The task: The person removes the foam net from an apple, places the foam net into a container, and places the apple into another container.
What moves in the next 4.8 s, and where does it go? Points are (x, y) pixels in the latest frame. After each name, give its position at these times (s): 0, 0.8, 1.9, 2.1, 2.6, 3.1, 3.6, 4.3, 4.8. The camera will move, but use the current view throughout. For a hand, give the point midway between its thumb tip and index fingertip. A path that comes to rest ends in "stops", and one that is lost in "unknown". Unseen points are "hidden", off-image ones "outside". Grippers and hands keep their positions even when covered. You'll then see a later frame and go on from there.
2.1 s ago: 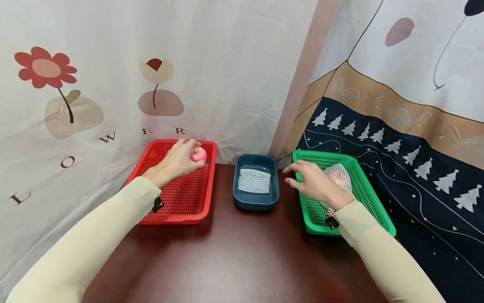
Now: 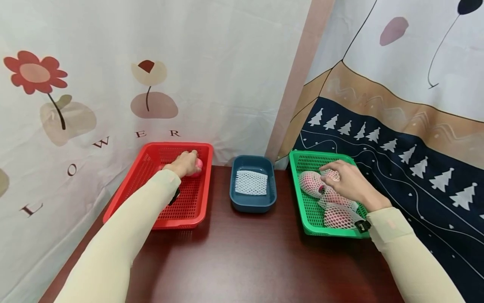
left hand: (190, 162) (190, 159) (226, 179) (237, 184) (255, 194) (266, 199) (276, 202) (287, 206) (298, 207)
right hand: (315, 174) (318, 170) (313, 168) (311, 168) (306, 167) (303, 168) (301, 168) (299, 171) (298, 173)

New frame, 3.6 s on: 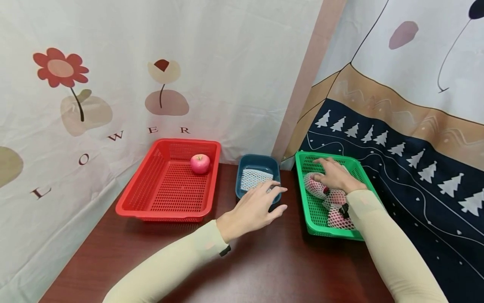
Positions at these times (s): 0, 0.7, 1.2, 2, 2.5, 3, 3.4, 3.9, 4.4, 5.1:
red apple: (317, 184) (317, 184) (317, 184) (315, 184) (315, 184) (314, 183) (314, 182) (314, 180) (313, 176) (313, 170)
white foam net: (316, 184) (316, 184) (316, 184) (314, 184) (313, 184) (313, 183) (312, 182) (312, 179) (312, 175) (312, 169)
left hand: (280, 199) (291, 204) (302, 206) (309, 205) stops
right hand: (306, 168) (305, 171) (304, 174) (302, 178) (303, 180) (310, 191) (309, 187) (307, 180) (308, 173) (309, 168)

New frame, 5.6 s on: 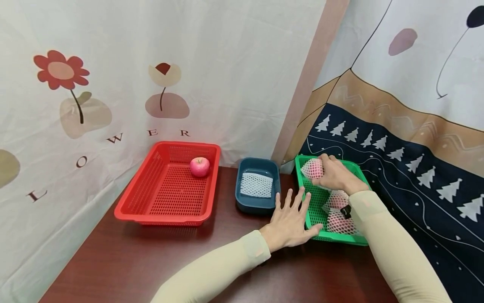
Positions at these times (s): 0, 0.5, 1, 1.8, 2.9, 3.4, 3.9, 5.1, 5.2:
red apple: (315, 169) (315, 167) (314, 166) (307, 166) (297, 176) (289, 186) (282, 200) (259, 229) (258, 229)
white foam net: (312, 169) (313, 167) (312, 165) (304, 165) (295, 176) (287, 185) (279, 200) (257, 229) (257, 229)
right hand: (309, 169) (309, 166) (308, 164) (301, 165) (291, 175) (283, 186) (273, 200) (251, 228) (249, 229)

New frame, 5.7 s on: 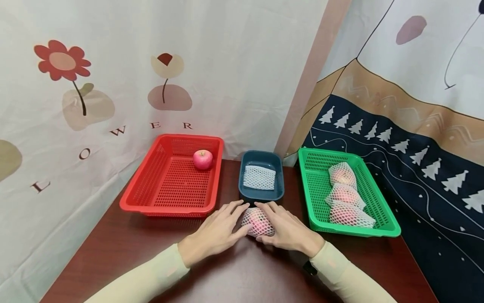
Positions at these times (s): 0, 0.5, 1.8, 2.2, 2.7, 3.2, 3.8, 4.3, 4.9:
red apple: (259, 222) (257, 222) (263, 216) (259, 217) (254, 218) (255, 218) (250, 211) (246, 206) (246, 203)
white foam net: (258, 222) (257, 222) (262, 215) (263, 217) (263, 218) (264, 217) (265, 211) (263, 206) (265, 205)
left hand: (243, 215) (241, 214) (244, 211) (250, 216) (252, 218) (255, 218) (249, 211) (248, 207) (248, 204)
right hand: (249, 220) (248, 223) (251, 216) (251, 213) (249, 212) (251, 212) (252, 211) (254, 208) (262, 206)

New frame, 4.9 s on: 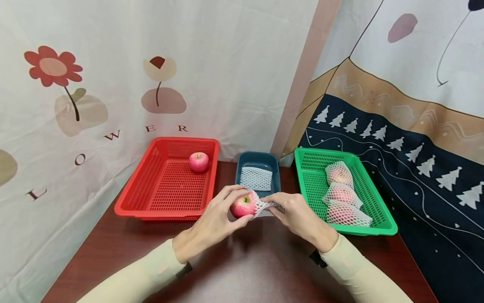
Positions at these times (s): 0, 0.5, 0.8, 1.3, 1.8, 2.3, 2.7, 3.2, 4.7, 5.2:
red apple: (243, 205) (240, 202) (238, 200) (234, 200) (229, 197) (227, 195) (225, 192) (223, 190) (220, 181) (218, 176)
white foam net: (262, 206) (264, 206) (266, 206) (267, 198) (264, 180) (259, 169) (256, 161) (252, 158) (253, 172) (252, 171)
left hand: (244, 206) (241, 204) (240, 203) (237, 202) (232, 200) (231, 199) (228, 195) (228, 193) (222, 182) (220, 177)
right hand: (258, 208) (261, 205) (262, 203) (265, 193) (262, 175) (258, 164) (256, 157) (252, 158) (247, 180) (246, 180)

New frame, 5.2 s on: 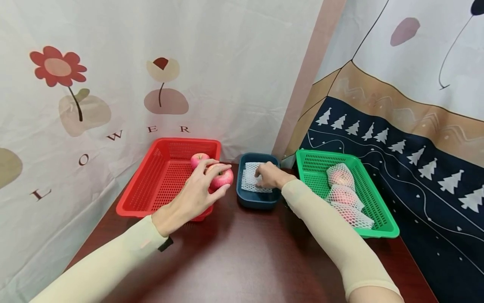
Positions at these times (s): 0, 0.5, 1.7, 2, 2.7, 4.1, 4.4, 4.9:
red apple: (221, 177) (217, 172) (206, 165) (202, 164) (193, 162) (183, 163) (183, 165) (178, 172)
left hand: (222, 178) (218, 174) (206, 162) (201, 160) (191, 160) (181, 161) (180, 163) (174, 164)
right hand: (248, 181) (249, 177) (254, 174) (256, 175) (268, 177) (291, 178) (294, 179) (300, 178)

